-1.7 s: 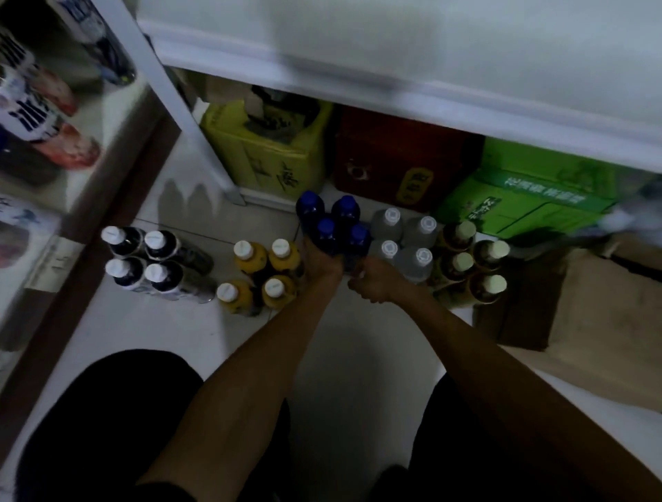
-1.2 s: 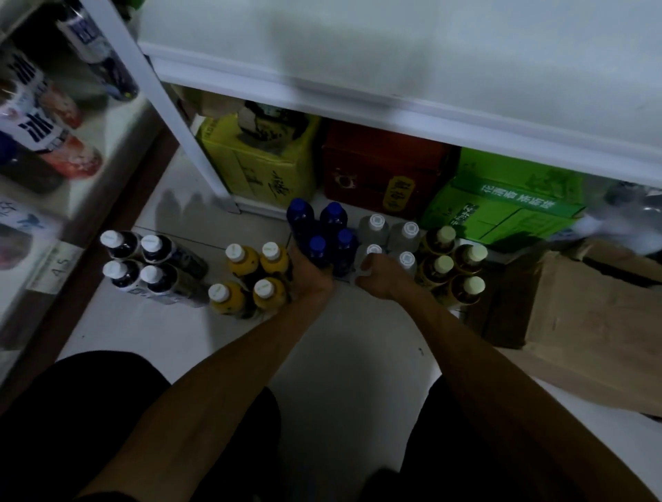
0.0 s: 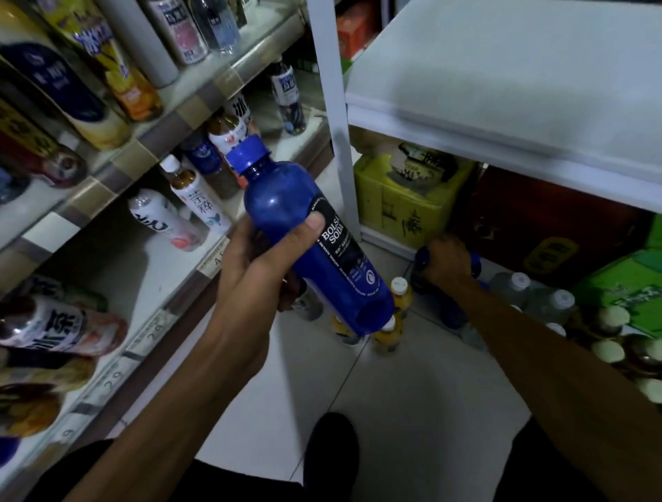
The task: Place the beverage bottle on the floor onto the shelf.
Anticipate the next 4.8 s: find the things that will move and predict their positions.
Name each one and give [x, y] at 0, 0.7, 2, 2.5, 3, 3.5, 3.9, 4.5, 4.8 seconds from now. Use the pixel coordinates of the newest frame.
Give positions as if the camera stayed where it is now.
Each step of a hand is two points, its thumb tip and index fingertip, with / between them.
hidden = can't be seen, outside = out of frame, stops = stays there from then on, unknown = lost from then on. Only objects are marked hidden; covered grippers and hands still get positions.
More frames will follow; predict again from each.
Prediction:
blue Bolsa Soda bottle: [316, 243] [351, 214] [254, 62] hidden hidden hidden hidden hidden hidden
blue Bolsa Soda bottle: [425, 271] [475, 240] outside hidden hidden hidden hidden hidden hidden
left hand: [314, 229]/[303, 208] [348, 161]/[367, 179] outside/[334, 77] unknown
right hand: [425, 270]/[433, 259] [452, 225]/[454, 208] unknown

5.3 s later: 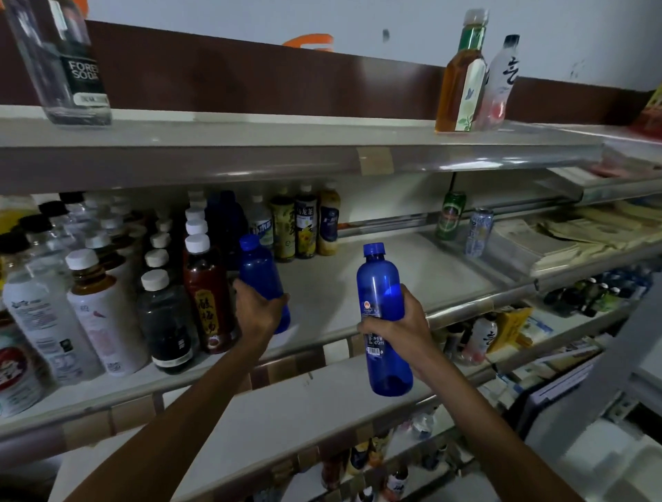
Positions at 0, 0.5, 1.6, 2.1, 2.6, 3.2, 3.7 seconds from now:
blue Bolsa Soda bottle: [264, 285] [267, 254] [244, 245] [240, 245] [236, 240] [239, 237] [230, 219]
blue Bolsa Soda bottle: [383, 322] [384, 290] [350, 264] stops
left hand: [287, 298]/[250, 282] [280, 274]/[251, 262] [252, 278]/[242, 277] [255, 268]/[233, 262] [248, 275]/[230, 273] [239, 269]/[222, 269] [282, 290]/[268, 285]
right hand: [359, 329]/[373, 301] [362, 301]/[372, 275] [328, 280]/[348, 250] [328, 280]/[347, 251] [329, 281]/[348, 251] [329, 279]/[347, 251] [330, 288]/[347, 262]

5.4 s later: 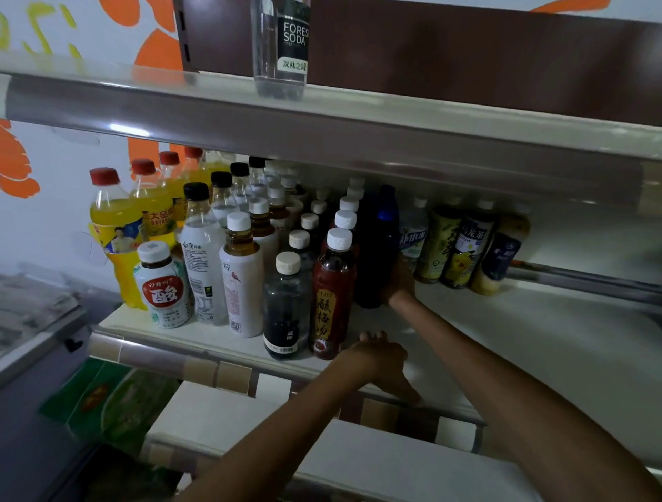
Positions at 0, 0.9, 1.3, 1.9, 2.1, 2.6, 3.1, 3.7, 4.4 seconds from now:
left hand: [416, 398]/[404, 352] [421, 377]/[399, 347] [408, 370]/[397, 352] [402, 375]/[394, 357] [416, 400]/[400, 382] outside outside unknown
right hand: [371, 269]/[387, 256] [390, 304]/[408, 282] [402, 318]/[415, 294] [436, 390]/[450, 363] [455, 422]/[470, 392] outside outside unknown

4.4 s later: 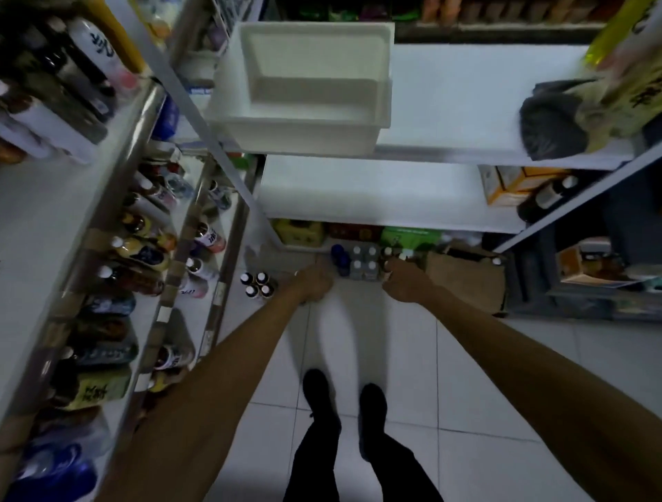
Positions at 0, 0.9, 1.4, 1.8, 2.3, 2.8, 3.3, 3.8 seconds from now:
blue Bolsa Soda bottle: [338, 255] [338, 255] [338, 255] [337, 252] [338, 251] [330, 245] [299, 258] [285, 274]
left hand: [330, 276]/[327, 282] [325, 291]/[324, 293] [338, 285]/[340, 287] [335, 254]/[323, 247] [337, 251]/[339, 245] [336, 249]/[328, 236] [289, 246]/[292, 247] [275, 259]/[283, 254]
right hand: [383, 282]/[387, 266] [346, 289]/[351, 284] [341, 278]/[346, 276] [343, 267]/[346, 271] [341, 267]/[343, 262] [340, 266]/[343, 255] [339, 269]/[345, 261] [328, 270]/[339, 259]

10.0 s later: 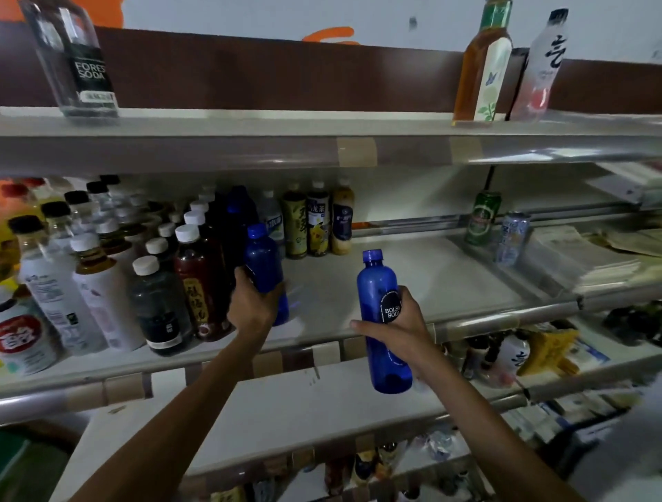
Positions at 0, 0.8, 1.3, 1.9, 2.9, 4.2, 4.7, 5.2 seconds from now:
blue Bolsa Soda bottle: [266, 275] [263, 274] [243, 258] [240, 255] [197, 242] stops
blue Bolsa Soda bottle: [383, 323] [355, 330] [358, 327] [362, 326] [298, 283] [257, 283] [243, 276] [244, 273]
left hand: [284, 282]/[254, 274] [281, 304]/[267, 307] [257, 294]/[254, 296] [253, 299]/[256, 292] [259, 330]/[253, 326] [210, 362]/[219, 342] [209, 362]/[219, 344] [224, 357]/[220, 344]
right hand: [351, 326]/[374, 297] [323, 337]/[347, 303] [328, 332]/[349, 302] [332, 331]/[350, 299] [270, 298]/[290, 267] [249, 331]/[264, 304] [232, 318]/[253, 296] [239, 326]/[253, 302]

